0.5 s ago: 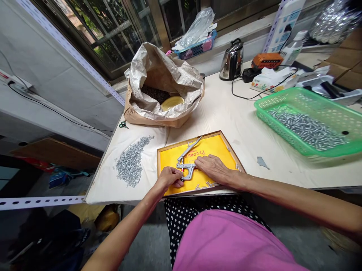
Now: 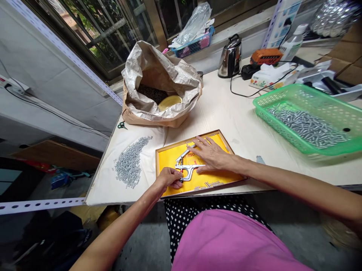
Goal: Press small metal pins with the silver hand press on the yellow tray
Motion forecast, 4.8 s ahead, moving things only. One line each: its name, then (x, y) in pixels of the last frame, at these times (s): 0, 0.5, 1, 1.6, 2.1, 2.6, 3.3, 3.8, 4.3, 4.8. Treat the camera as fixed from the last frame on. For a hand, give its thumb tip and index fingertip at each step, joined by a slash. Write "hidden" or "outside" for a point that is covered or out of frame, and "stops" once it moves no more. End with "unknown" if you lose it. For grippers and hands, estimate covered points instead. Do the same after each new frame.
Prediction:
right hand: (197, 172)/(190, 151) (200, 171)/(196, 150) (201, 171)/(195, 148) (202, 171)/(196, 155) (202, 167)/(201, 171) (203, 169)/(202, 172) (202, 169)/(200, 172) (203, 169)/(199, 172) (203, 168)/(201, 171) (201, 170)/(197, 149)

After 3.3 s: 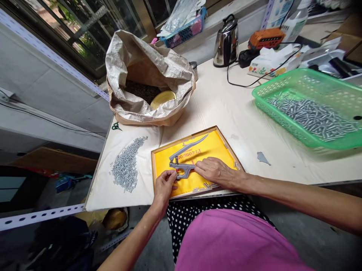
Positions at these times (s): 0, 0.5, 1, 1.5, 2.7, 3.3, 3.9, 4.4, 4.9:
silver hand press pliers: (183, 163) (183, 163) (185, 163) (186, 163) (192, 161) (184, 163) (183, 169) (191, 166) (192, 169)
left hand: (179, 171)/(176, 174) (179, 172)/(177, 175) (180, 172)/(178, 175) (181, 173)/(179, 176) (196, 167)/(195, 156) (201, 173)/(202, 169) (137, 173)/(141, 172) (137, 174)/(139, 177) (133, 168)/(135, 169)
right hand: (199, 170)/(197, 173) (200, 169)/(197, 172) (200, 168)/(199, 171) (198, 171)/(193, 148) (200, 163)/(198, 158) (195, 153)/(196, 151) (193, 176)/(196, 174) (203, 171)/(208, 175) (203, 171)/(205, 175)

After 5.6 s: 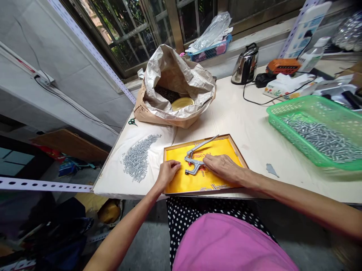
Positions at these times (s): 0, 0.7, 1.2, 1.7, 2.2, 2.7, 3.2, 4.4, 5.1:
silver hand press pliers: (196, 160) (194, 160) (194, 162) (195, 162) (200, 159) (199, 159) (193, 160) (192, 166) (197, 157)
small metal pin: (180, 164) (187, 169) (188, 170) (187, 171) hidden hidden hidden hidden hidden
left hand: (181, 166)/(181, 167) (189, 169)/(186, 171) (193, 171)/(186, 174) (189, 169)/(185, 171) (204, 165)/(204, 153) (199, 160)/(199, 160) (202, 170)/(205, 170) (172, 164)/(172, 167) (176, 159)/(174, 163)
right hand: (207, 165)/(208, 168) (205, 165)/(205, 167) (204, 170)/(201, 146) (205, 168)/(206, 155) (207, 165)/(207, 155) (203, 158)/(204, 159) (202, 155)/(197, 153) (198, 161)/(199, 158) (208, 162)/(211, 165)

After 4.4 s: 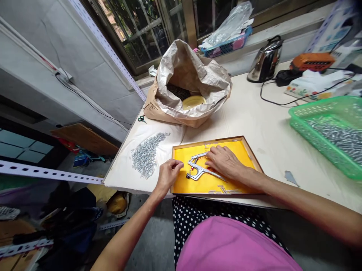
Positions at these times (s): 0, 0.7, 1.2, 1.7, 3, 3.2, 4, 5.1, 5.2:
silver hand press pliers: (201, 167) (207, 159) (200, 165) (200, 164) (202, 164) (207, 164) (209, 165) (206, 163) (206, 162)
small metal pin: (183, 164) (182, 160) (190, 171) (192, 173) hidden hidden hidden hidden hidden
left hand: (180, 163)/(181, 166) (185, 159)/(183, 162) (190, 171)/(191, 173) (193, 172)/(190, 177) (203, 172)/(200, 160) (211, 173)/(212, 156) (213, 167)/(210, 163) (192, 165)/(192, 174) (198, 166)/(197, 174)
right hand: (207, 162)/(209, 159) (220, 164)/(222, 168) (215, 172)/(212, 175) (213, 171)/(212, 173) (211, 171)/(207, 156) (215, 174)/(211, 155) (214, 168)/(215, 163) (221, 164)/(220, 168) (220, 164)/(220, 168)

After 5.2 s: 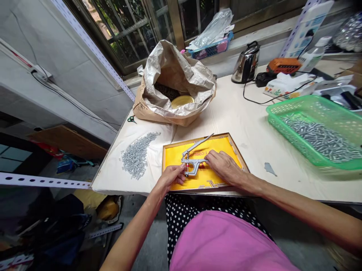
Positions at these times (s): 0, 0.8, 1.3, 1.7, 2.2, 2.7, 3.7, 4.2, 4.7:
silver hand press pliers: (195, 159) (203, 148) (195, 158) (192, 164) (193, 167) (192, 167) (193, 169) stops
small metal pin: hidden hidden hidden hidden (156, 163) (184, 175) stops
left hand: (187, 163)/(187, 172) (190, 165)/(190, 169) (141, 162)/(143, 165) (142, 160)/(144, 162) (157, 164)/(157, 164) (188, 174)/(184, 176) (191, 179)/(185, 183) (190, 178)/(184, 183) (186, 176)/(184, 177)
right hand: (207, 160)/(208, 164) (215, 156)/(214, 154) (208, 162)/(207, 161) (202, 167)/(203, 167) (201, 169)/(201, 170) (206, 170)/(201, 171) (202, 174)/(200, 163) (204, 175)/(199, 153) (205, 174)/(203, 161)

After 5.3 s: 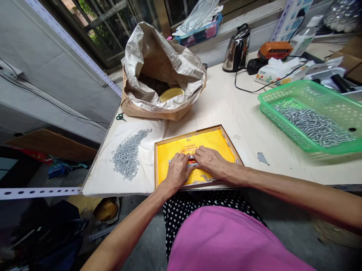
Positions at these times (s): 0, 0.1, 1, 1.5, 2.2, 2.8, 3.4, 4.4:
silver hand press pliers: (192, 161) (192, 162) (183, 165) (184, 166) (180, 165) (179, 166) (179, 166) (201, 154)
small metal pin: hidden hidden hidden hidden hidden (134, 166) (130, 171) (160, 165)
left hand: (195, 166)/(192, 159) (194, 165)/(191, 161) (147, 161)/(149, 162) (137, 166)/(139, 164) (135, 167)/(133, 159) (136, 167)/(134, 165) (132, 168)/(134, 171) (161, 166)/(160, 165)
right hand: (197, 162)/(196, 161) (198, 162)/(196, 163) (193, 158)/(197, 157) (192, 170)/(193, 168) (179, 164)/(179, 162) (133, 165)/(135, 169) (141, 164)/(140, 168) (208, 158)/(212, 163)

